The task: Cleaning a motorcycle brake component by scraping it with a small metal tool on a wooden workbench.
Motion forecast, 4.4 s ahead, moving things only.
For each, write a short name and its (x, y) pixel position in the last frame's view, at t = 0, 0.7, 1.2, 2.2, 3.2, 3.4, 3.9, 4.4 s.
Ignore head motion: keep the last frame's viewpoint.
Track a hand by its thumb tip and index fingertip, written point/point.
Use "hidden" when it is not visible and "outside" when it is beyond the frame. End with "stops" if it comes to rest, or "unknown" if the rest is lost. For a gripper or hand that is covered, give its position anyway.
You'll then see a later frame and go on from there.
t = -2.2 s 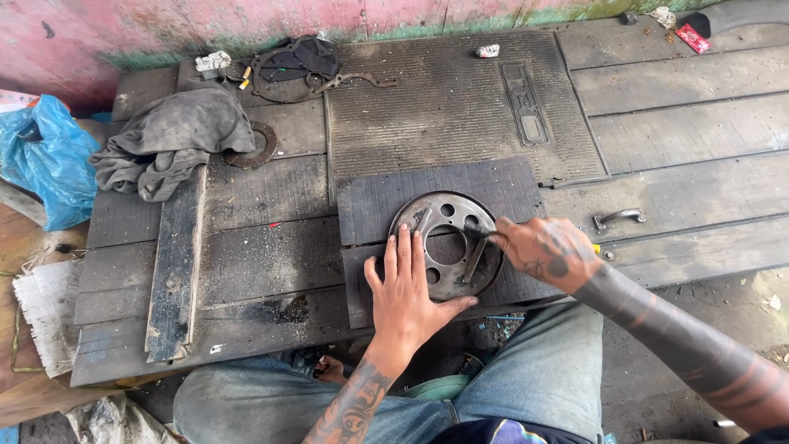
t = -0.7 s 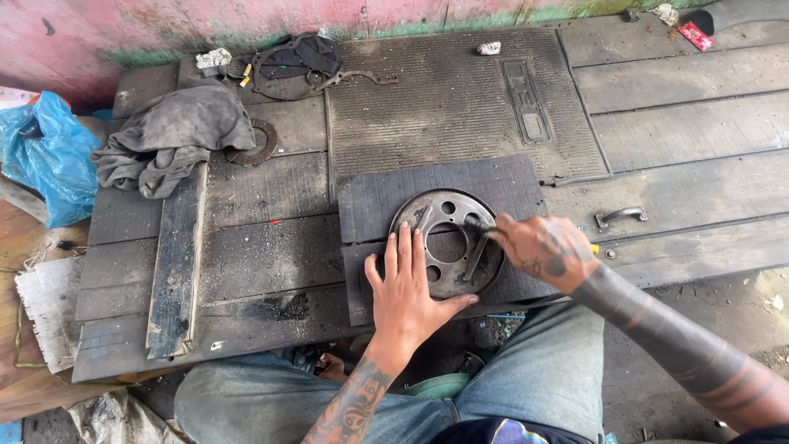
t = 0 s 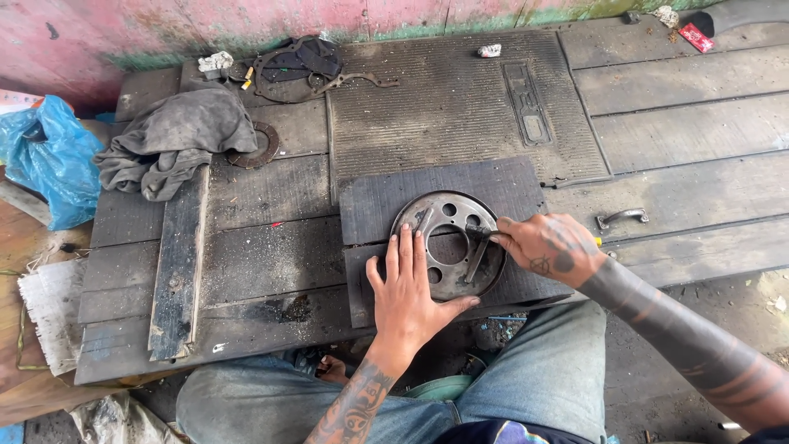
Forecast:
small wire brush with yellow-tipped handle: (493, 233) (493, 239) (483, 252) (493, 234) (486, 242) (489, 233) (489, 232) (488, 242)
right hand: (500, 237)/(504, 235) (498, 240)/(511, 252) (488, 254)/(499, 263) (498, 240)/(512, 247) (492, 245)/(505, 257) (492, 241)/(507, 254) (495, 233)/(506, 239) (495, 251)/(508, 255)

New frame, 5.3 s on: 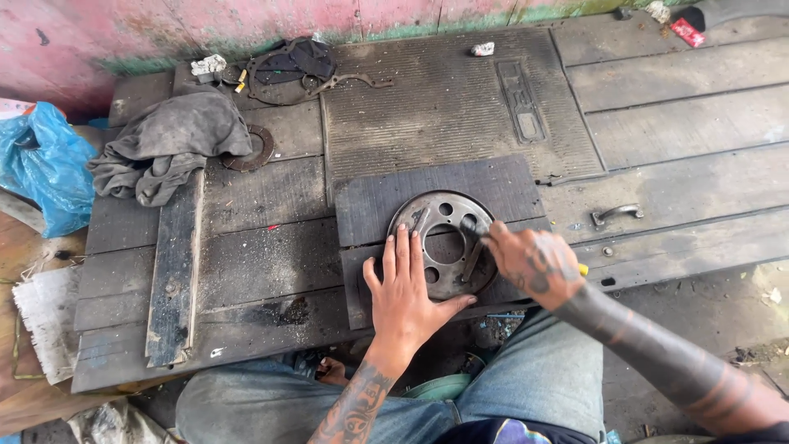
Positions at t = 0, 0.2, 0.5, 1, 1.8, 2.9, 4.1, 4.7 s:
small wire brush with yellow-tipped handle: (485, 232) (491, 225) (494, 228) (485, 252) (483, 263) (494, 241) (481, 256) (476, 269)
right hand: (489, 239)/(498, 245) (495, 229)/(507, 236) (500, 236)/(512, 238) (493, 259)/(504, 270) (491, 266)/(499, 273) (500, 246)/(509, 251) (487, 257)/(500, 273) (484, 270)/(494, 277)

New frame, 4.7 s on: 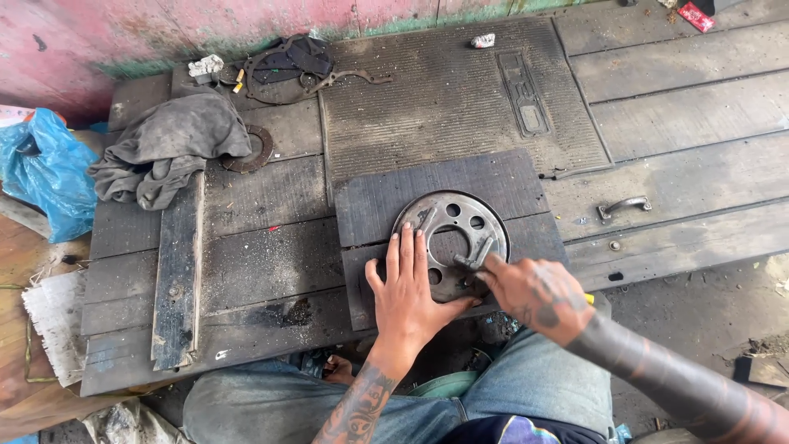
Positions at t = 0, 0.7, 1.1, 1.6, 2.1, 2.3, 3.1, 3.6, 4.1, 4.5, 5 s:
small wire brush with yellow-tipped handle: (478, 268) (545, 210) (515, 228) (524, 233) (509, 227) (513, 220) (503, 235) (518, 222) (528, 220) (520, 240) (519, 251)
right hand: (486, 269)/(497, 276) (543, 222)/(554, 231) (521, 231)/(532, 235) (530, 240)/(537, 237) (504, 238)/(515, 234) (513, 226)/(515, 225) (498, 242)/(495, 244) (523, 223)/(528, 222) (537, 226)/(547, 220) (538, 251)/(532, 252) (536, 270)/(532, 262)

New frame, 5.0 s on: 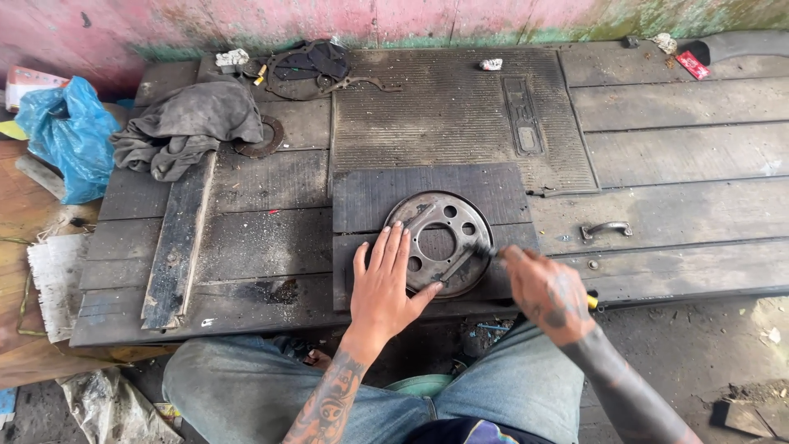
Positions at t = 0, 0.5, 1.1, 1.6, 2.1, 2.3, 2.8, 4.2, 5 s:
small wire brush with yellow-tipped handle: (496, 253) (492, 263) (498, 249) (495, 257) (493, 258) (489, 253) (480, 268) (480, 258) (471, 259)
left hand: (442, 288)/(407, 233) (440, 288)/(407, 233) (441, 287)/(407, 231) (441, 288)/(409, 232) (441, 282)/(407, 230) (438, 281)/(406, 230) (417, 272)/(407, 230) (422, 275)/(405, 230) (422, 276)/(404, 231)
right hand: (509, 272)/(507, 264) (505, 282)/(498, 270) (506, 262)/(501, 257) (504, 267)/(493, 261) (500, 266)/(492, 256) (498, 262)/(493, 258) (487, 280)/(479, 265) (489, 264)/(495, 269) (479, 263)/(478, 257)

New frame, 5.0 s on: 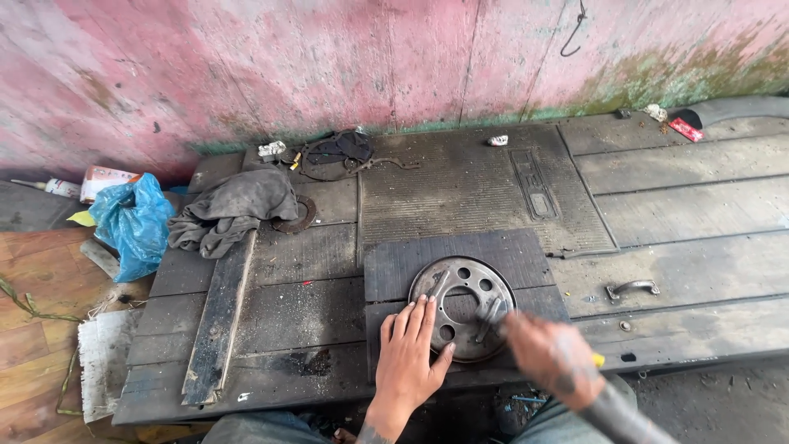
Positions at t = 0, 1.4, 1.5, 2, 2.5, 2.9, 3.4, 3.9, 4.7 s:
small wire brush with yellow-tipped handle: (499, 324) (478, 337) (491, 323) (495, 326) (495, 326) (493, 334) (505, 324) (507, 324) (491, 348)
left hand: (453, 343)/(433, 299) (438, 338)/(433, 297) (445, 344)/(432, 300) (465, 369)/(432, 303) (467, 362)/(432, 300) (467, 361)/(433, 299) (468, 363)/(433, 301) (469, 361)/(433, 299) (466, 353)/(435, 299)
right hand: (508, 328)/(507, 323) (484, 348)/(485, 338) (499, 335)/(499, 325) (506, 334)/(509, 333) (505, 337)/(506, 332) (503, 338)/(507, 339) (517, 338)/(519, 333) (514, 333)/(519, 332) (501, 359)/(502, 350)

